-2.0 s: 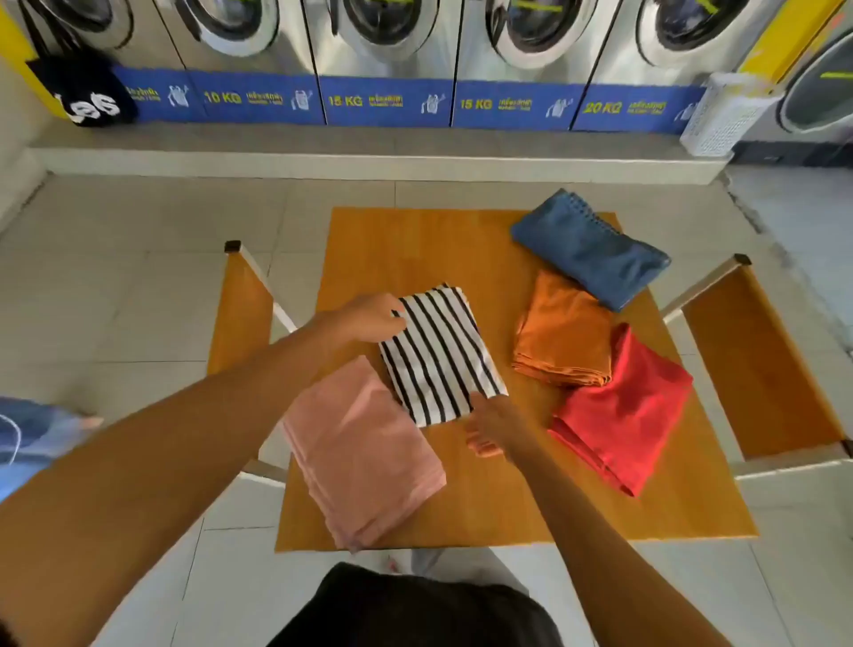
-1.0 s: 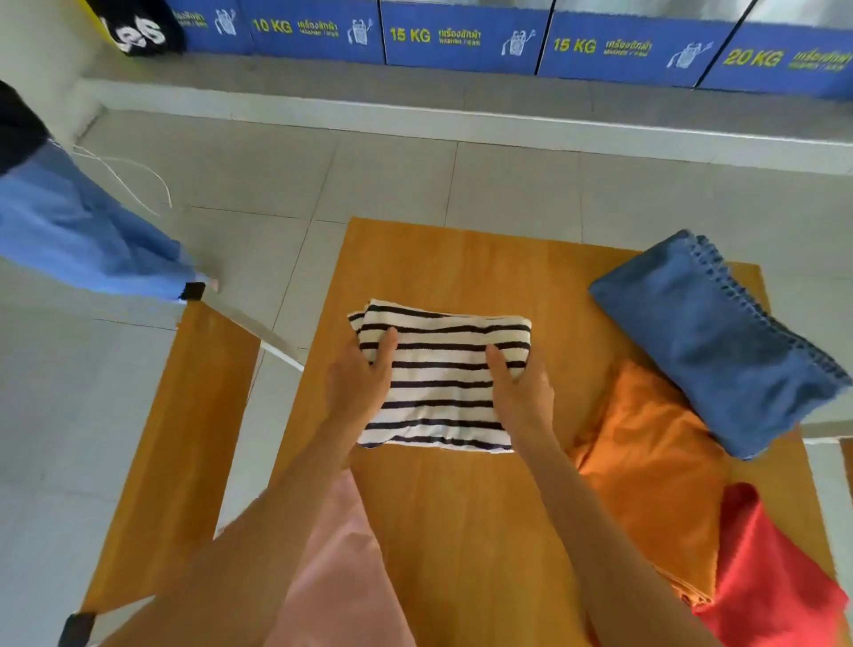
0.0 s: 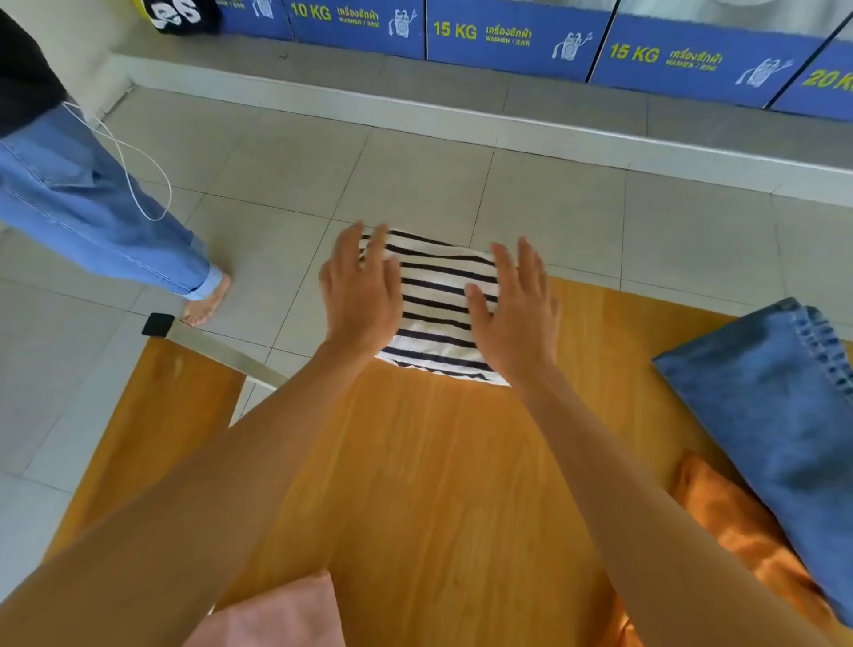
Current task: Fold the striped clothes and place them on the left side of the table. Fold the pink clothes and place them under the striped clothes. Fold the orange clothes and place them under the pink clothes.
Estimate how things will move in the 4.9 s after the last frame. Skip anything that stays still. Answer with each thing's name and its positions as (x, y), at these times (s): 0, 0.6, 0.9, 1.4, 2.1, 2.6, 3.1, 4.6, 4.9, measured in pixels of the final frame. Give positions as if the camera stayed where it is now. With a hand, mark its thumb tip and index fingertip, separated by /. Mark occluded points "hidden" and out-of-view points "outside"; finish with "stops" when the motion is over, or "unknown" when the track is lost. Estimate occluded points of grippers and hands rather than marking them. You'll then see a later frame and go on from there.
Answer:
pink garment: (277, 620) (277, 620) outside (356, 580) (340, 605) (418, 449) (409, 452) (406, 460) (406, 460)
orange garment: (740, 540) (740, 540) (740, 540) (740, 540) (740, 540) (740, 540) (740, 540) outside outside
left hand: (390, 258)/(381, 229) (358, 402)/(343, 347) outside/(303, 609) (334, 513)/(307, 460) (253, 548)/(241, 557) (323, 415)/(316, 380) (377, 477)/(390, 440) outside/(314, 589) outside/(321, 581)
right hand: (472, 283)/(500, 243) (454, 411)/(476, 374) outside (385, 645)/(404, 571) (375, 615)/(421, 618) (489, 449)/(539, 421) (508, 525)/(527, 482) outside/(375, 600) outside/(396, 609)

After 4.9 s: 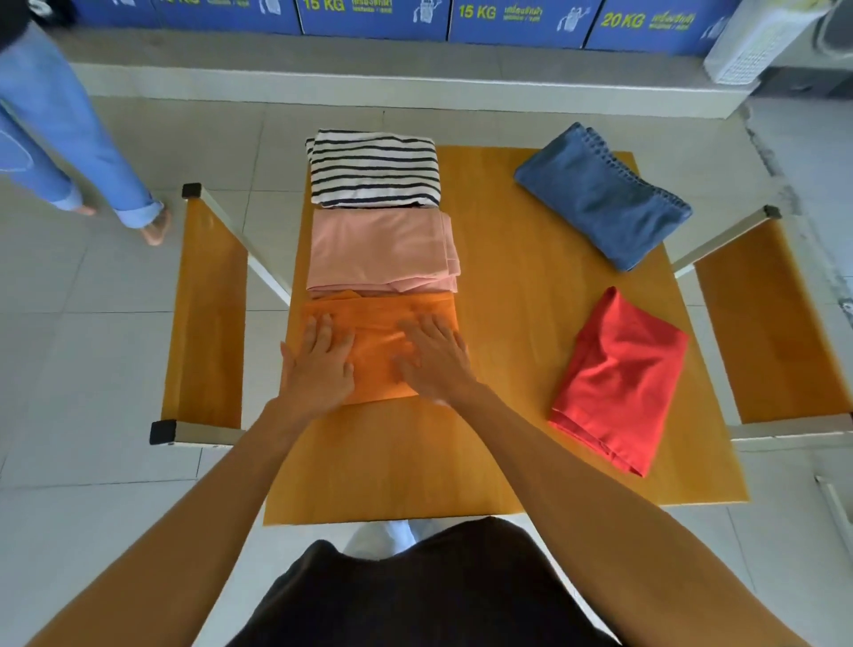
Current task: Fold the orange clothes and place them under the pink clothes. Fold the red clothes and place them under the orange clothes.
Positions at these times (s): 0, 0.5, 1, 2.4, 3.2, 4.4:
red garment: (621, 382) (615, 382) (499, 438) (391, 447) (391, 446) (386, 463)
left hand: (357, 356)/(350, 322) (445, 413)/(453, 393) (455, 460)/(423, 482) (314, 407)/(304, 404) (281, 412)/(272, 405) (466, 366)/(449, 336)
right hand: (398, 353)/(399, 319) (548, 398)/(596, 381) (458, 423)/(480, 432) (451, 402)/(463, 425) (455, 404)/(478, 405) (505, 382)/(521, 355)

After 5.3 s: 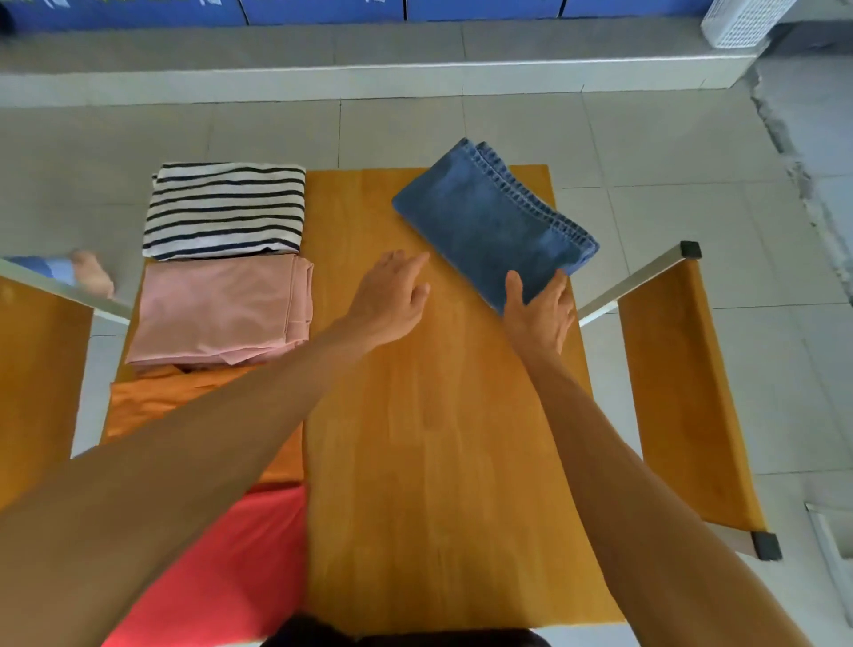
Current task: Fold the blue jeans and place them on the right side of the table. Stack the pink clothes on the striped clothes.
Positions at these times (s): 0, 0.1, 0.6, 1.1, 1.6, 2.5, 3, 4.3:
pink garment: (223, 311) (223, 311) (223, 311) (223, 311) (223, 311) (223, 311) (220, 309) (144, 179)
blue jeans: (494, 224) (493, 222) (416, 208) (376, 197) stops
left hand: (424, 282)/(420, 256) (428, 252)/(422, 229) (403, 221)/(388, 192) (358, 204)/(332, 158) (360, 189)/(352, 163) (208, 300)/(195, 277) (124, 327)/(127, 326) (96, 167)/(106, 186)
right hand: (513, 274)/(564, 270) (509, 257)/(568, 263) (439, 239)/(486, 200) (401, 165)/(418, 135) (387, 188)/(397, 166) (285, 261)/(301, 269) (262, 281)/(312, 300) (224, 156)/(261, 175)

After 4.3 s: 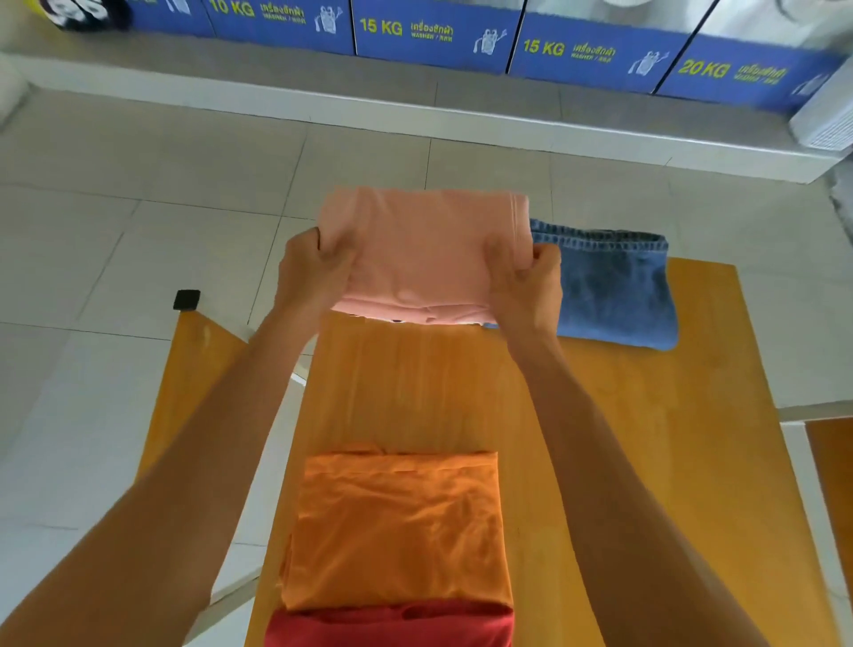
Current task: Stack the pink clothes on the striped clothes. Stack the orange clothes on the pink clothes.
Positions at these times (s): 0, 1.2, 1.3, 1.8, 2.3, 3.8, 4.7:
pink garment: (424, 253) (417, 260) (417, 260) (415, 296) stops
orange garment: (397, 530) (397, 530) (397, 530) (397, 530) (403, 509) (419, 251) (415, 255)
left hand: (357, 226)/(350, 243) (400, 250)/(390, 216) (402, 249)/(391, 215) (325, 380)/(313, 358) (341, 492)/(297, 496) (348, 209)/(337, 229) (345, 224)/(330, 203)
right hand: (497, 237)/(517, 256) (439, 245)/(449, 219) (439, 246)/(451, 219) (479, 378)/(495, 362) (469, 503)/(505, 511) (495, 234)/(496, 253) (469, 242)/(492, 221)

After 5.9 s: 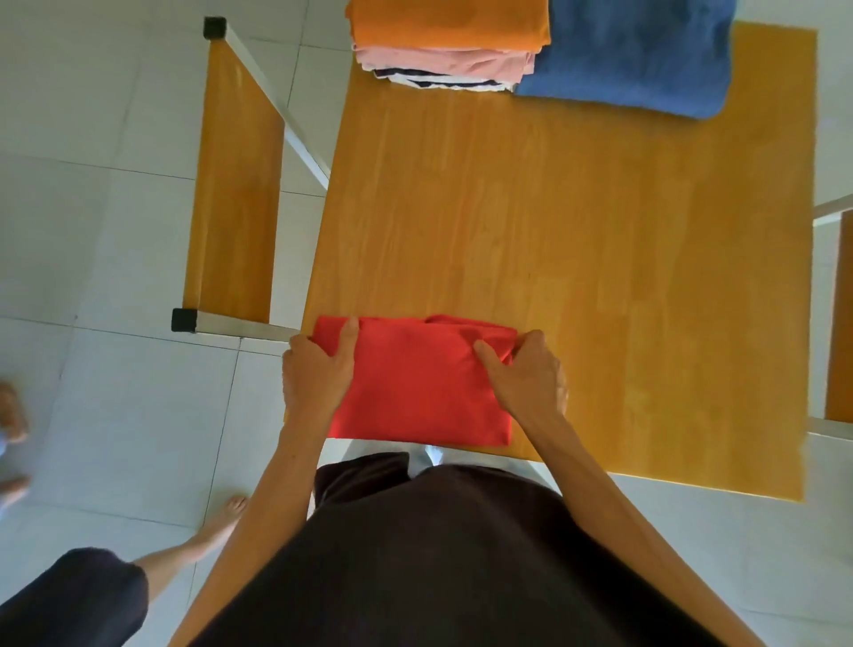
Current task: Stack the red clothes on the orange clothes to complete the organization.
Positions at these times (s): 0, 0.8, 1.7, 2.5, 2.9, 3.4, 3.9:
red garment: (416, 380) (443, 326) (427, 225) (425, 249) (438, 234) outside outside
left hand: (355, 316)/(314, 337) (369, 253)/(364, 267) (464, 120)/(474, 94) (348, 230)/(344, 276) (367, 189)/(356, 207) outside outside
right hand: (481, 340)/(517, 350) (506, 271)/(524, 282) (474, 267)/(497, 277) (477, 205)/(496, 225) (520, 185)/(511, 223) outside outside

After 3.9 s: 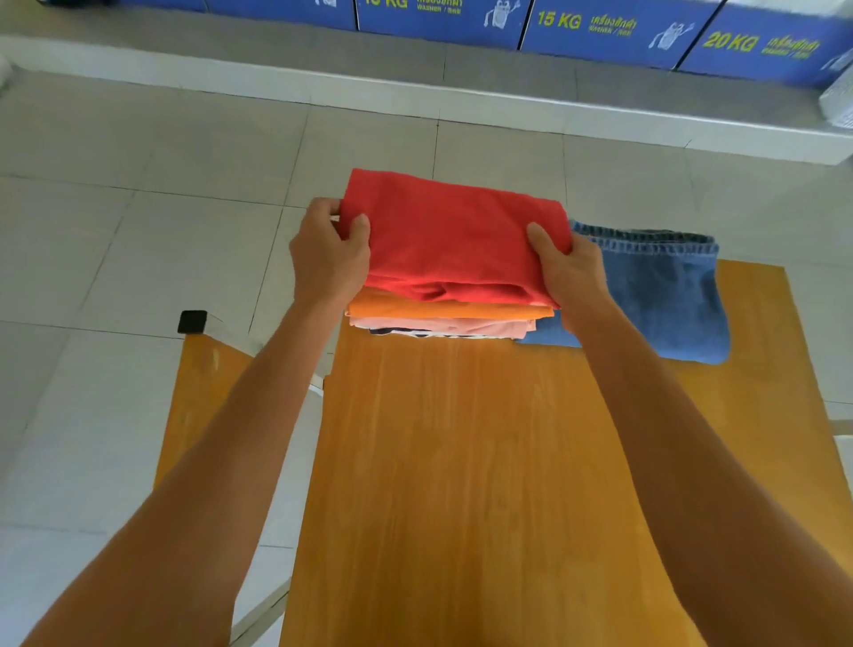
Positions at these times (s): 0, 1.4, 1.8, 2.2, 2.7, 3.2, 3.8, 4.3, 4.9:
red garment: (453, 237) (445, 258) stops
left hand: (357, 216)/(348, 211) (409, 250)/(394, 207) (415, 251)/(399, 207) (428, 185)/(418, 206) (432, 187)/(421, 204) (444, 232)/(448, 202) (439, 244)/(434, 202) (344, 244)/(330, 289) (345, 276)/(338, 292)
right hand: (528, 225)/(533, 238) (451, 247)/(470, 210) (450, 247)/(467, 210) (483, 231)/(494, 213) (476, 239)/(492, 216) (464, 214)/(467, 183) (473, 238)/(499, 210) (546, 253)/(566, 286) (549, 283)/(557, 300)

